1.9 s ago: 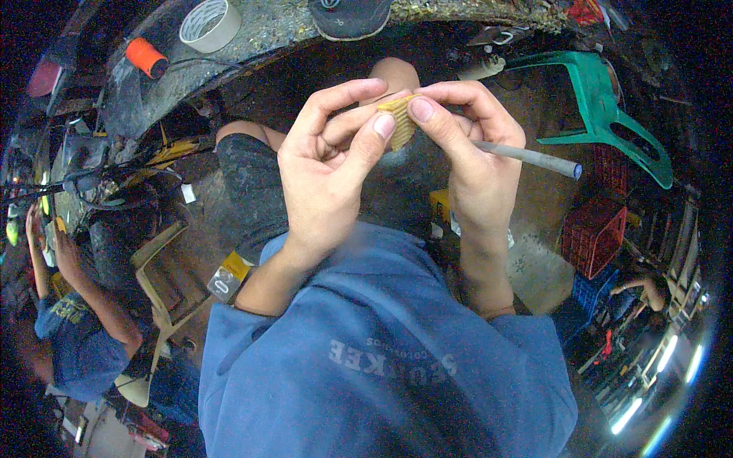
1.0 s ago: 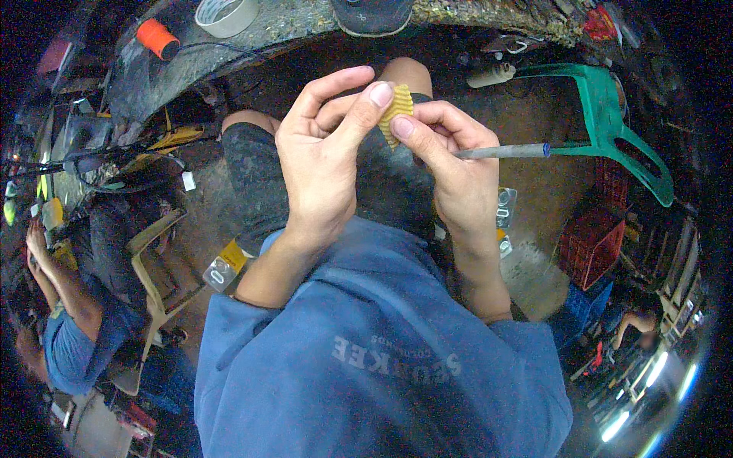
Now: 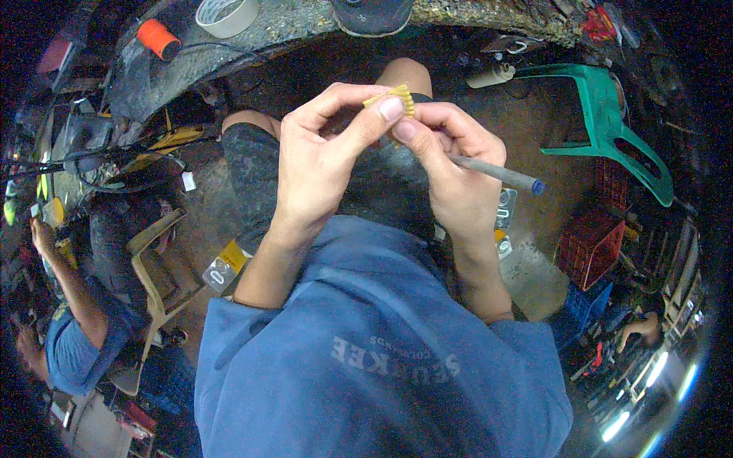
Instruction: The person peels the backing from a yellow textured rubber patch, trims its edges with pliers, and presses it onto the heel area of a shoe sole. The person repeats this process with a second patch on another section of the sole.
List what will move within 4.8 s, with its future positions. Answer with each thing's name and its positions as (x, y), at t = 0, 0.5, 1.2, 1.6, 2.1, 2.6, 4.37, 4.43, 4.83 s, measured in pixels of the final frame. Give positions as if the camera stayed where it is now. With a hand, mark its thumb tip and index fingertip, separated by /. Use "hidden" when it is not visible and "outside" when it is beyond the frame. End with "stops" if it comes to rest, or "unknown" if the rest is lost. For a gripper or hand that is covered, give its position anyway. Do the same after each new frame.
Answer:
yellow textured rubber patch: (397, 100) (392, 118) (386, 125) (385, 128) (378, 118) (386, 118) (359, 117) (366, 117) (422, 10)
gray pen with blue end: (496, 173) (507, 159) (479, 187) (474, 191) (476, 183) (458, 191) outside stops
rusty metal scissors: hidden hidden hidden hidden hidden hidden (550, 32) (554, 37) (422, 9)
left hand: (392, 104)/(393, 99) (383, 99)/(387, 102) (386, 105)/(386, 100) (383, 107)/(384, 102) (349, 89)/(377, 99) (375, 100)/(382, 98) (346, 115)/(352, 101) (358, 118)/(366, 107) (398, 11)/outside
right hand: (398, 123)/(397, 118) (416, 117)/(398, 121) (397, 127)/(391, 127) (395, 128)/(391, 128) (393, 127)/(390, 126) (387, 130)/(390, 129) (547, 45)/(549, 50) (547, 71)/(546, 71) (458, 105)/(463, 91)

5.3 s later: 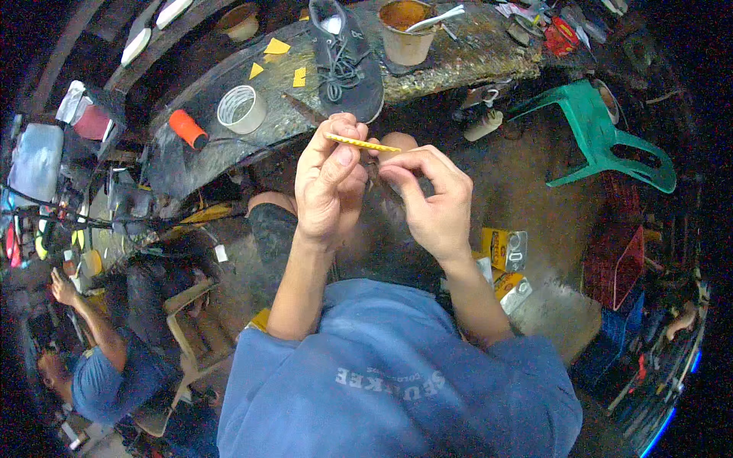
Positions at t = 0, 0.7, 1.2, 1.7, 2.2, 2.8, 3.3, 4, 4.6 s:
yellow textured rubber patch: (363, 143) (319, 198) (309, 177) (337, 139) (323, 153) (355, 181) (318, 163) (317, 167) (314, 169)
rusty metal scissors: (349, 149) (326, 198) (313, 180) (337, 182) (418, 139) (418, 122) (389, 179) (377, 193) (375, 196)
left hand: (343, 154)/(347, 131) (302, 205)/(309, 193) (296, 184)/(303, 172) (316, 150)/(325, 135) (308, 162)/(318, 151) (365, 191)/(366, 184) (311, 169)/(322, 161) (312, 174)/(318, 168) (312, 176)/(318, 170)
right hand: (391, 169)/(393, 164) (499, 44)/(502, 42) (526, 33)/(526, 29) (368, 209)/(362, 199) (386, 193)/(389, 185) (379, 184)/(392, 170) (382, 259)/(396, 220) (360, 285)/(380, 231) (359, 287)/(386, 235)

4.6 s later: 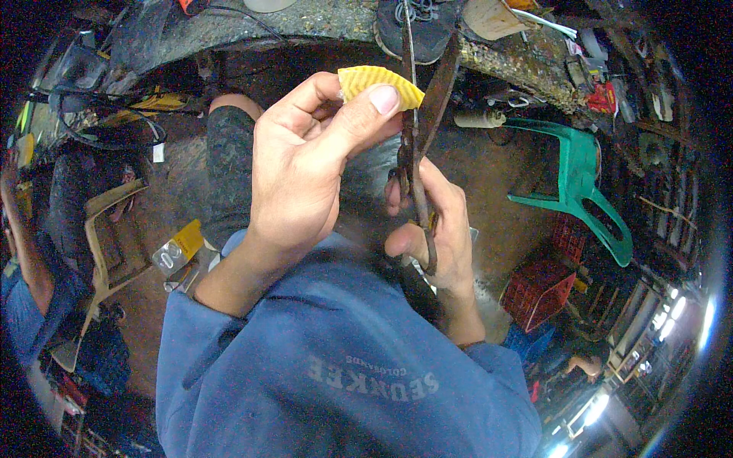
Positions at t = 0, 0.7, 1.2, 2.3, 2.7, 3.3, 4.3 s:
yellow textured rubber patch: (380, 84) (376, 84) (372, 85) (377, 88) (384, 93) (400, 87) (410, 88)
rusty metal scissors: (413, 149) (414, 151) (415, 153) (421, 154) (424, 155) (431, 148) (435, 147)
left hand: (379, 92)/(381, 88) (381, 94)/(381, 93) (377, 95)/(378, 93) (386, 102)/(388, 100) (398, 107)/(394, 104) (418, 98)/(409, 83) (422, 90)/(412, 84)
right hand: (355, 251)/(405, 198) (358, 254)/(414, 209) (361, 252)/(423, 210) (379, 248)/(440, 218) (387, 245)/(446, 223) (392, 232)/(448, 219) (398, 237)/(439, 219)

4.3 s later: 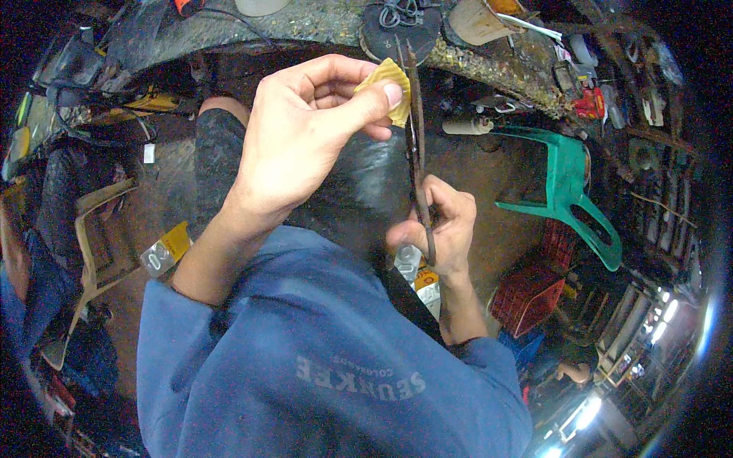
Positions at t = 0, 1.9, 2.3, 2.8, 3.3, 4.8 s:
yellow textured rubber patch: (388, 89) (415, 103) (424, 107) (440, 113) (457, 113) (446, 101)
rusty metal scissors: (416, 149) (429, 148) (433, 150) (444, 151) (455, 151) (489, 144)
left hand: (399, 91)/(391, 86) (428, 104)/(412, 107) (431, 110)/(417, 111) (443, 112)/(433, 113) (461, 111)/(449, 112) (453, 100)/(444, 96)
right hand: (377, 236)/(420, 221) (376, 225)/(437, 220) (381, 225)/(438, 221) (388, 220)/(444, 222) (398, 216)/(444, 221) (447, 183)/(445, 179)

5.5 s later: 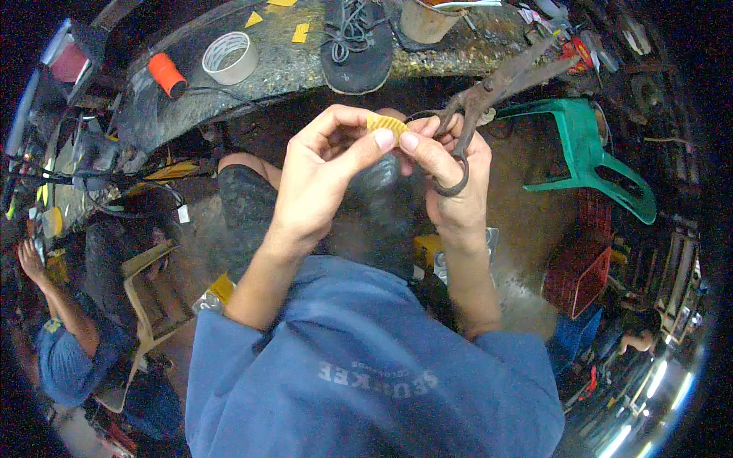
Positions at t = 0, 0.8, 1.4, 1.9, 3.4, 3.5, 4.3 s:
yellow textured rubber patch: (387, 126) (380, 143) (374, 138) (344, 114) (365, 124) (367, 124) (386, 126)
rusty metal scissors: (481, 97) (464, 100) (452, 104) (381, 161) (394, 155) (395, 155) (407, 157)
left hand: (388, 136)/(386, 126) (369, 140)/(369, 134) (368, 141)/(369, 132) (339, 115)/(345, 110) (360, 122)/(363, 119) (363, 121)/(365, 118) (384, 122)/(383, 121)
right hand: (408, 138)/(412, 135) (399, 156)/(410, 143) (393, 160)/(409, 156) (356, 237)/(393, 207) (356, 248)/(401, 218) (356, 249)/(403, 217) (368, 255)/(413, 212)

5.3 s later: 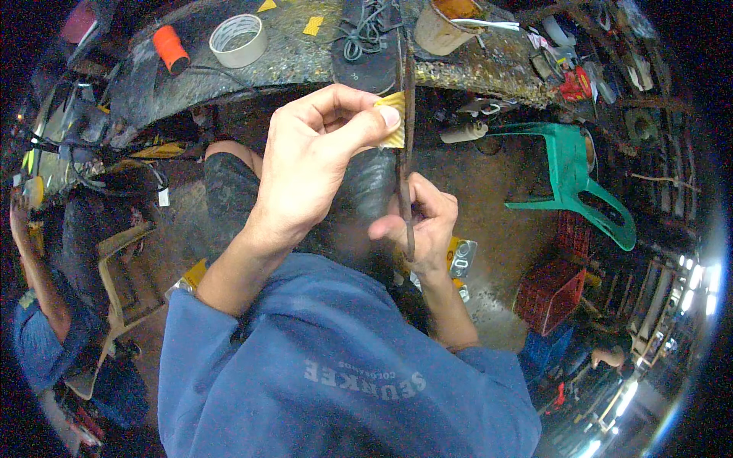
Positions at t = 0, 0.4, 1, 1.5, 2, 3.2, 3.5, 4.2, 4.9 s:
yellow textured rubber patch: (392, 119) (404, 125) (363, 98) (349, 109) (368, 152) (471, 150) (393, 159) (355, 151) (356, 159)
rusty metal scissors: (407, 151) (412, 155) (501, 116) (517, 75) hidden hidden hidden hidden hidden
dark sneaker with white sole: (368, 44) (368, 44) (368, 44) (368, 44) (368, 44) (318, 35) (313, 191) (324, 196) (328, 198)
left hand: (392, 113)/(388, 113) (402, 120)/(398, 120) (352, 95)/(358, 91) (330, 108)/(345, 103) (362, 162)/(361, 128) outside (265, 135)/(331, 111) (303, 162)/(359, 122) (311, 181)/(358, 124)
right hand: (357, 232)/(405, 215) (363, 221)/(397, 212) (484, 111)/(489, 136) (500, 74)/(511, 69) (386, 141)/(384, 120) (479, 158)/(473, 152) (411, 158)/(403, 153) (374, 148)/(367, 121) (376, 163)/(385, 123)

